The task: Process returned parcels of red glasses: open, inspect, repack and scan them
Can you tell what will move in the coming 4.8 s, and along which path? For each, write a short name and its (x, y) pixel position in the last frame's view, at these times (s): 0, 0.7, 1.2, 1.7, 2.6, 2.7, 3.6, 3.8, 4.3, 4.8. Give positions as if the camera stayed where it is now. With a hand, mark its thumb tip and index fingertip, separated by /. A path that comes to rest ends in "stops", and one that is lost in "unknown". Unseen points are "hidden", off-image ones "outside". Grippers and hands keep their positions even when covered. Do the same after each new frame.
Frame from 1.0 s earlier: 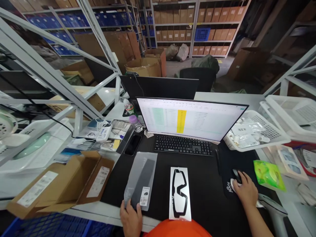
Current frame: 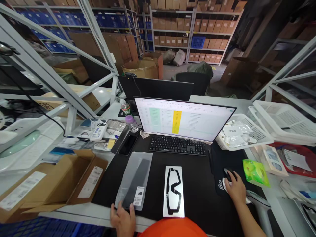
open cardboard box with shipping label: (74, 180) (74, 180) (109, 178) (146, 176) (136, 179) (121, 178) (86, 181) stops
gray handheld barcode scanner: (261, 207) (261, 207) (261, 207) (243, 202) (208, 193) (217, 194) (218, 205) stops
left hand: (131, 203)/(122, 199) (124, 183)/(116, 178) unknown
right hand: (227, 178)/(228, 171) (226, 178)/(229, 171) (253, 196)/(269, 192) unknown

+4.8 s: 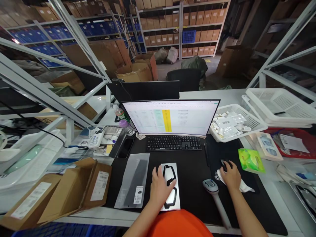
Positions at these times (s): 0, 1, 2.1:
gray handheld barcode scanner: (215, 196) (213, 195) (201, 178)
silver box with glasses outline: (170, 186) hidden (153, 187)
right hand: (223, 167)/(224, 162) (207, 199)/(205, 195) (201, 185)/(201, 182)

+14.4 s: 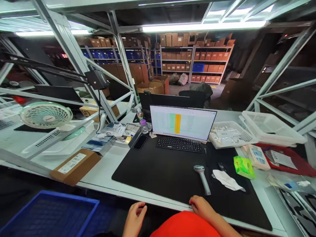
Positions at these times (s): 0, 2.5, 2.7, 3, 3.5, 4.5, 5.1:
sealed cardboard parcel with white label: (76, 166) hidden hidden (145, 173) (150, 173) stops
right hand: (193, 206)/(188, 206) (197, 171)/(195, 168) (217, 165)/(218, 160) (219, 161)/(222, 157) (219, 167)/(222, 161) (219, 170)/(220, 165) (219, 169)/(221, 164)

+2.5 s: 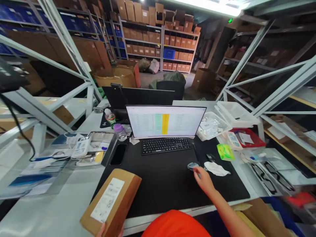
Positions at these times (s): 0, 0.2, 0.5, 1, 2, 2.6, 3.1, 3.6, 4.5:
sealed cardboard parcel with white label: hidden hidden (138, 193) (144, 191) (143, 192) (143, 192) (143, 191) (143, 190) (149, 182)
right hand: (195, 173)/(192, 169) (210, 159)/(209, 153) (209, 153)/(210, 148) (208, 158)/(210, 152) (210, 161)/(209, 156) (209, 160)/(210, 155) (208, 159)/(209, 155) (208, 159)/(208, 155) (195, 174)/(193, 172)

